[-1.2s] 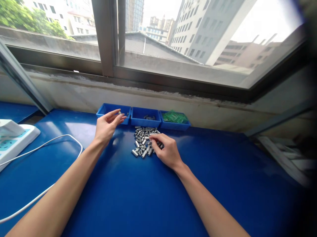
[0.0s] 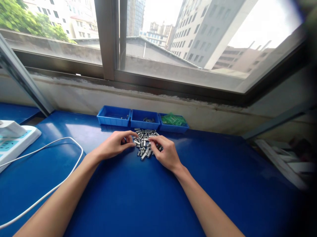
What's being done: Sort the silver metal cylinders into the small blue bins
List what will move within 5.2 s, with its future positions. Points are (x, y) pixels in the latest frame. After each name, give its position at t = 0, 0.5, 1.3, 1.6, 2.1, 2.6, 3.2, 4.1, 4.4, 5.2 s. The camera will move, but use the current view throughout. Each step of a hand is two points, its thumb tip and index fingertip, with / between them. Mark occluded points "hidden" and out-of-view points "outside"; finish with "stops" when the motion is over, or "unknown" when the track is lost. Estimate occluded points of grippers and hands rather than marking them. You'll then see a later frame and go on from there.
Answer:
long silver metal cylinder: (135, 140) (136, 132) (152, 117) hidden hidden hidden hidden hidden hidden hidden
silver metal cylinder: hidden hidden hidden hidden (140, 140) (139, 131) (143, 136) (151, 123) hidden hidden
small silver metal cylinder: hidden hidden hidden hidden hidden (133, 145) (133, 145) (136, 142) (138, 141) (130, 121)
left hand: (136, 144)/(140, 137) (137, 130)/(136, 129) (139, 141)/(142, 139) (135, 146)/(140, 142) (140, 144)/(142, 141) (141, 131)/(141, 132) (143, 137)/(142, 134) (135, 146)/(138, 146) (140, 143)/(137, 145) (131, 124)/(131, 119)
right hand: (152, 142)/(148, 140) (152, 142)/(148, 141) (153, 116)/(153, 116) (148, 127)/(146, 124) (151, 138)/(147, 136) (151, 138)/(147, 136) (144, 140)/(142, 136) (152, 125)/(150, 124) (153, 136)/(150, 134) (151, 136)/(148, 135)

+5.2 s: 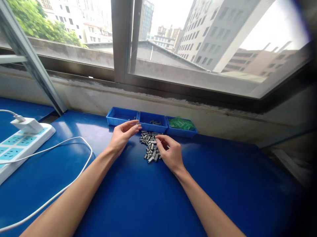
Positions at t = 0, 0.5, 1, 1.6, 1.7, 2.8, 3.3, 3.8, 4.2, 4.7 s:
small silver metal cylinder: hidden hidden (139, 140) (141, 130) (140, 130) hidden hidden hidden hidden hidden
small silver metal cylinder: hidden hidden hidden hidden hidden (141, 141) (141, 131) (137, 127) (126, 117) hidden
left hand: (139, 126)/(139, 122) (140, 129)/(141, 124) (138, 141)/(141, 141) (140, 130)/(143, 127) (140, 130)/(142, 127) (142, 143)/(145, 143) (143, 133)/(144, 131) (138, 125)/(138, 126) (129, 116)/(127, 115) (143, 138)/(148, 133)

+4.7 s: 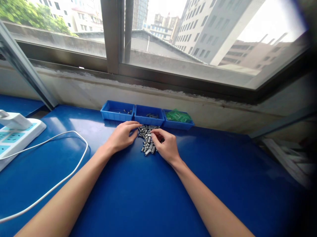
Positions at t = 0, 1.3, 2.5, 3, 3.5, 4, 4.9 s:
left hand: (140, 131)/(144, 126) (141, 124)/(140, 123) (123, 105)/(124, 97) (133, 122)/(136, 121) (130, 127)/(135, 127) (137, 128)/(140, 127) (140, 123)/(141, 123)

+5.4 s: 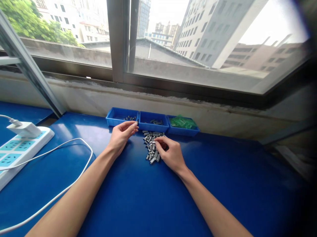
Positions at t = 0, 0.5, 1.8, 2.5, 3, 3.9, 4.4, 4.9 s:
small silver metal cylinder: hidden hidden (140, 130) (131, 117) hidden hidden hidden hidden
small silver metal cylinder: hidden hidden hidden hidden (145, 140) (135, 122) hidden hidden
left hand: (138, 124)/(137, 122) (144, 133)/(145, 130) (143, 129)/(141, 129) (133, 117)/(133, 114) (145, 141)/(148, 140) (136, 121)/(133, 120) (140, 124)/(138, 121) (145, 139)/(148, 138)

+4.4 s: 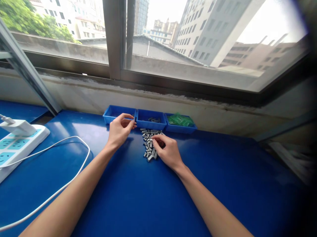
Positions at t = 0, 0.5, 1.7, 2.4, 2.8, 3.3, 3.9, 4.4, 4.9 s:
small silver metal cylinder: hidden (143, 135) (126, 114) hidden hidden hidden hidden hidden hidden
small silver metal cylinder: hidden hidden hidden hidden (144, 140) (144, 135) (141, 130) hidden hidden
left hand: (137, 121)/(135, 119) (142, 137)/(146, 136) (126, 113)/(123, 108) (145, 142)/(148, 142) (142, 142)/(147, 140) (145, 136)/(144, 136) (144, 129)/(142, 129) (127, 116)/(124, 107) (145, 145)/(149, 144)

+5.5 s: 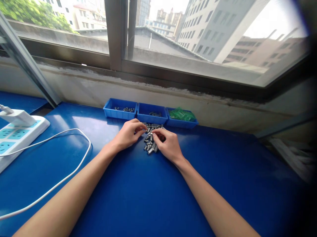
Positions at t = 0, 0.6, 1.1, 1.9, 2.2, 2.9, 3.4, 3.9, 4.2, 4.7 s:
small silver metal cylinder: (145, 130) (142, 124) (124, 105) hidden hidden hidden hidden hidden hidden hidden
small silver metal cylinder: hidden hidden hidden hidden hidden hidden hidden hidden (145, 145) (147, 128)
left hand: (146, 130)/(148, 131) (144, 122)/(141, 122) (126, 105)/(123, 104) (148, 139)/(150, 138) (148, 138)/(149, 140) (146, 138)/(147, 140) (146, 139)/(147, 140) (137, 142)/(145, 142) (143, 146)/(147, 146) (148, 130)/(149, 126)

